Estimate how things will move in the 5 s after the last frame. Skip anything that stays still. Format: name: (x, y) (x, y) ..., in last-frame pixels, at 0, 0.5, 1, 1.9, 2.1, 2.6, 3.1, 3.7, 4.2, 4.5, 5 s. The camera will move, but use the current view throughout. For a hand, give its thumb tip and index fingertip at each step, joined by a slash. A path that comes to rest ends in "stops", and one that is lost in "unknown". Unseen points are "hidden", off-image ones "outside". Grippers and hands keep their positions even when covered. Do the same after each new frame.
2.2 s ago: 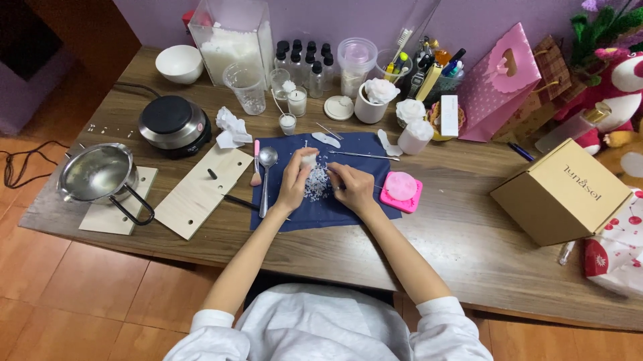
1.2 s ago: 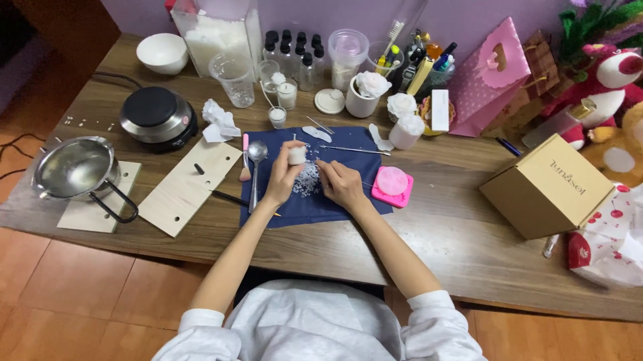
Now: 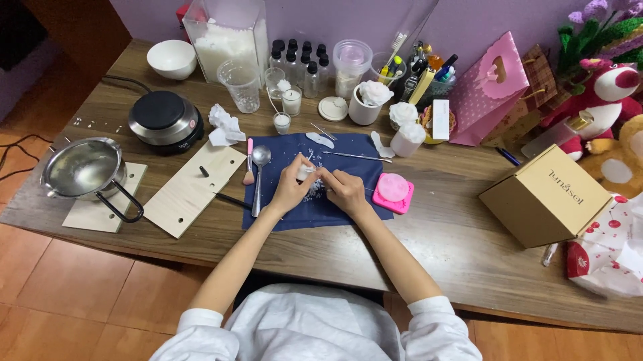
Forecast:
small white candle: (304, 172) (305, 168) (305, 168) (304, 170) (305, 170) (305, 169) (305, 170) (304, 171) (303, 171) (301, 172) (292, 161)
left hand: (320, 172)/(311, 169) (319, 173)/(311, 162) (320, 174)/(310, 161) (319, 173)/(309, 164) (319, 173)/(309, 163) (318, 172)/(309, 165) (318, 171)/(309, 166) (319, 171)/(309, 167) (320, 170)/(308, 168) (321, 170)/(307, 168) (305, 160)/(295, 154)

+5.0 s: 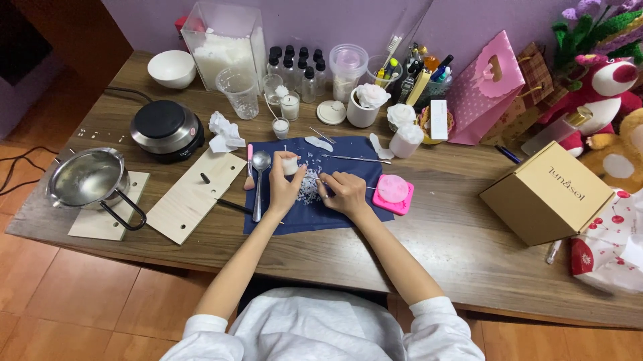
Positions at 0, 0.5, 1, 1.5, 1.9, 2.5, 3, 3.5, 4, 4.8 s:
small white candle: (290, 165) (302, 166) (302, 169) (303, 171) (304, 173) (303, 169) (304, 171) (303, 173) (299, 170) (302, 163)
left hand: (303, 164)/(293, 159) (309, 176)/(307, 157) (319, 177)/(307, 162) (316, 174)/(308, 164) (318, 174)/(307, 169) (318, 174)/(308, 163) (315, 173)/(309, 164) (317, 173)/(308, 169) (314, 168)/(304, 164) (304, 167)/(306, 152)

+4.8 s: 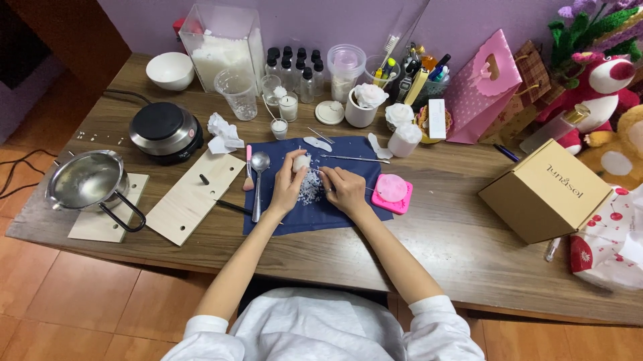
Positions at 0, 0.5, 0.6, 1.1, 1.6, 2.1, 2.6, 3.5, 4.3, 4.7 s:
left hand: (302, 167)/(305, 152) (319, 177)/(311, 159) (317, 175)/(310, 161) (316, 172)/(311, 168) stops

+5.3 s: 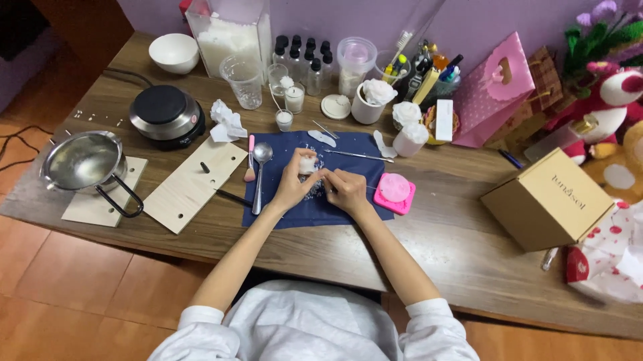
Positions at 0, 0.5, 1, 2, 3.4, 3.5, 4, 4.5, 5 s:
left hand: (324, 170)/(313, 156) (324, 173)/(314, 160) (323, 170)/(315, 165) (320, 171)/(314, 161) (326, 172)/(312, 162) (326, 172)/(312, 161) (323, 171)/(314, 164) stops

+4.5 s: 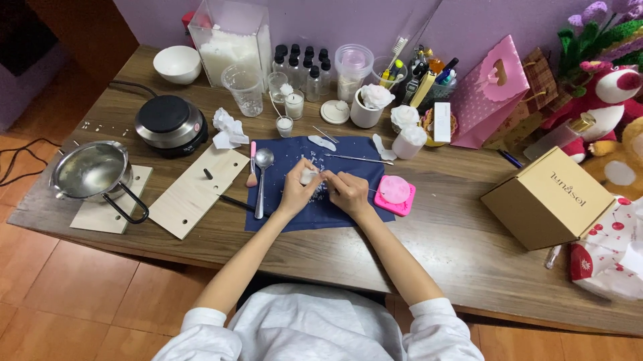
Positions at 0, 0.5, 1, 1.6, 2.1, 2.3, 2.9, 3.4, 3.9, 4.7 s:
left hand: (326, 174)/(314, 174) (324, 174)/(314, 170) (326, 174)/(314, 172) (326, 176)/(312, 166) (326, 174)/(315, 172) (327, 174)/(316, 175) (306, 164)/(313, 158) (312, 175)/(310, 155) (313, 176)/(315, 158) (318, 182)/(314, 162)

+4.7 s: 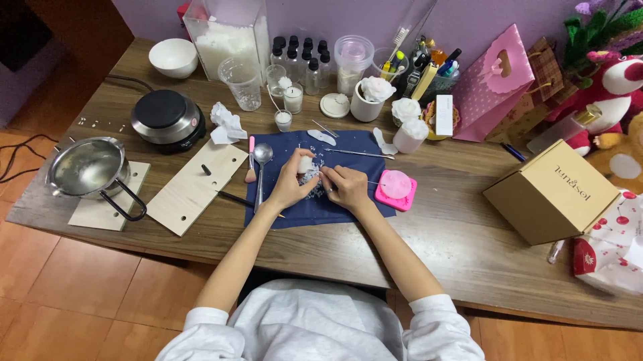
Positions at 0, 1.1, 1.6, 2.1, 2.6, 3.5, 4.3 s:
left hand: (318, 177)/(313, 157) (324, 168)/(317, 168) (320, 174)/(311, 162) (320, 172)/(313, 165) (323, 169)/(316, 170) (321, 173)/(312, 164) (324, 173)/(310, 160)

